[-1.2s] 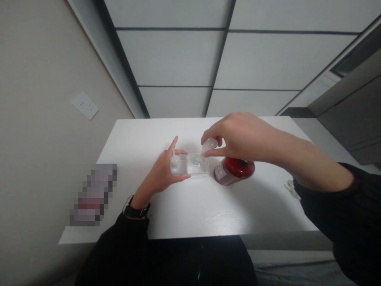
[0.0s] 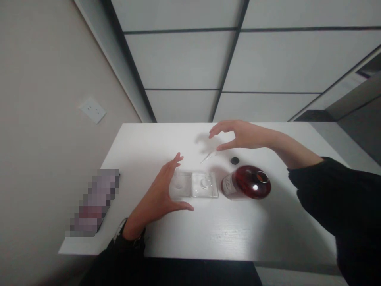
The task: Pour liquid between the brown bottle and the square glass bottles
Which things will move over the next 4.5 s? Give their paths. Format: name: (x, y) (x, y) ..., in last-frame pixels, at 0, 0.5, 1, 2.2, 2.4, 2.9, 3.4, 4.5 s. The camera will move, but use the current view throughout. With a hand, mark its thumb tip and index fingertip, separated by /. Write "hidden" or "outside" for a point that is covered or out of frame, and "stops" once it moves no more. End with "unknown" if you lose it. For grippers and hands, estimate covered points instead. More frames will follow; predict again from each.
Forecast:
clear pump cap with tube: (178, 185) (175, 181) (178, 180) (184, 170) (184, 168) (184, 170) (184, 169) (188, 163)
square clear glass bottle: (182, 184) (176, 194) (174, 193) (178, 188) stops
left hand: (193, 209)/(181, 155) (183, 196)/(178, 174) (184, 197)/(179, 177) (184, 196)/(179, 170) stops
right hand: (214, 151)/(208, 142) (178, 185)/(171, 178) (179, 183)/(173, 185) (184, 178)/(175, 179) (184, 179)/(174, 179) (186, 179)/(174, 179) (182, 179)/(173, 178) (187, 171)/(182, 170)

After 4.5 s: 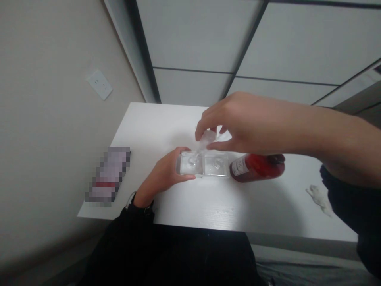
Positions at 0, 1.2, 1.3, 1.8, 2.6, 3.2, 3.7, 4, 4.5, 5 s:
clear pump cap with tube: (207, 139) (198, 132) stops
square clear glass bottle: (190, 164) (189, 163) (187, 165) (180, 177) (187, 190) (190, 190) (193, 192) (197, 195) (203, 184) (205, 185)
brown bottle with label: (257, 167) (257, 167) (264, 169) (264, 200) (225, 181) (256, 189) (265, 191) (233, 192) (229, 191) (229, 192)
left hand: (194, 176)/(190, 152) (191, 175)/(186, 154) (189, 176)/(184, 154) (184, 190)/(178, 166) (192, 205)/(184, 172) (192, 205)/(185, 172) (196, 207)/(187, 177) (201, 215)/(193, 171) (207, 208)/(205, 160) (206, 203)/(214, 155)
right hand: (206, 145)/(201, 145) (308, 148)/(270, 132) (285, 179)/(262, 145) (246, 207)/(257, 176) (208, 190)/(225, 167) (236, 192)/(256, 173) (244, 194)/(262, 176) (220, 206)/(235, 177) (217, 210)/(230, 172) (216, 210)/(236, 170)

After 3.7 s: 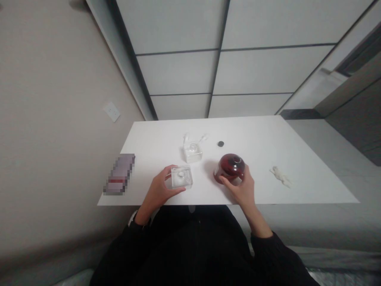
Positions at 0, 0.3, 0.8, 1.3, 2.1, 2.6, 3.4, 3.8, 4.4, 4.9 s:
square clear glass bottle: (182, 177) (181, 173) (182, 163) (183, 163) (185, 164) stops
brown bottle with label: (230, 168) (208, 172) (205, 171) stops
left hand: (184, 187)/(177, 168) (184, 185)/(178, 159) (185, 176)/(182, 148) (185, 174)/(188, 145) (183, 173)/(192, 144) (187, 172)/(195, 144) stops
right hand: (219, 175)/(232, 161) (201, 185)/(212, 164) (200, 187)/(207, 160) (199, 188)/(210, 158) stops

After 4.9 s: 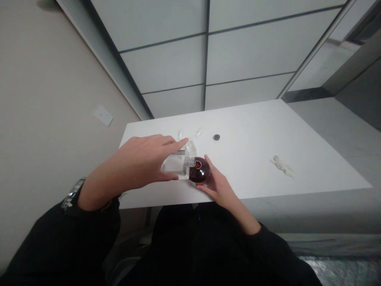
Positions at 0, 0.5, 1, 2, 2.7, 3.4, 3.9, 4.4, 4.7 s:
left hand: (175, 172)/(184, 142) (176, 172)/(186, 144) (173, 174)/(186, 144) (173, 174)/(186, 144) (176, 173)/(178, 151) (179, 171)/(179, 150) stops

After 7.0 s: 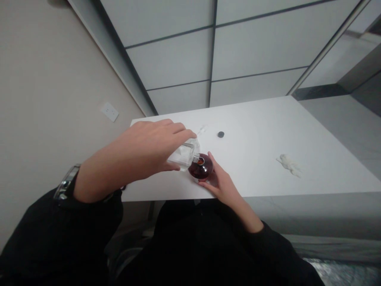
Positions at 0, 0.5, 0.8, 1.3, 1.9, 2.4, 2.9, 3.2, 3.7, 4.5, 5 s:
square clear glass bottle: (183, 155) (184, 155) (184, 155) (185, 155) (186, 154) (188, 154) (188, 155) (189, 154) (189, 154) stops
left hand: (178, 163)/(190, 143) (179, 163)/(191, 143) (179, 163)/(192, 143) (179, 162)/(191, 144) (181, 161)/(192, 145) (182, 162)/(192, 145) (181, 160)/(193, 145) (181, 160)/(193, 145) (182, 161)/(195, 144) (184, 161)/(197, 146) (187, 159)/(198, 146)

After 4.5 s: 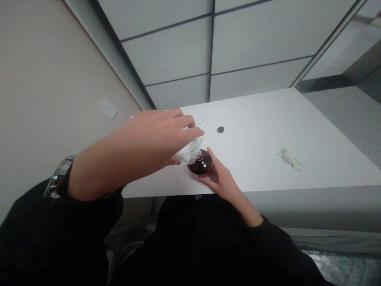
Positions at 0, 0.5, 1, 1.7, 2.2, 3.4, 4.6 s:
square clear glass bottle: (189, 149) (189, 150) (191, 150) (191, 152) (193, 152) (199, 156) (203, 160)
left hand: (182, 156)/(195, 141) (185, 154)/(196, 141) (185, 154)/(197, 141) (188, 156)/(198, 143) (189, 155)/(197, 148) (194, 156)/(202, 146) (200, 154)/(196, 155)

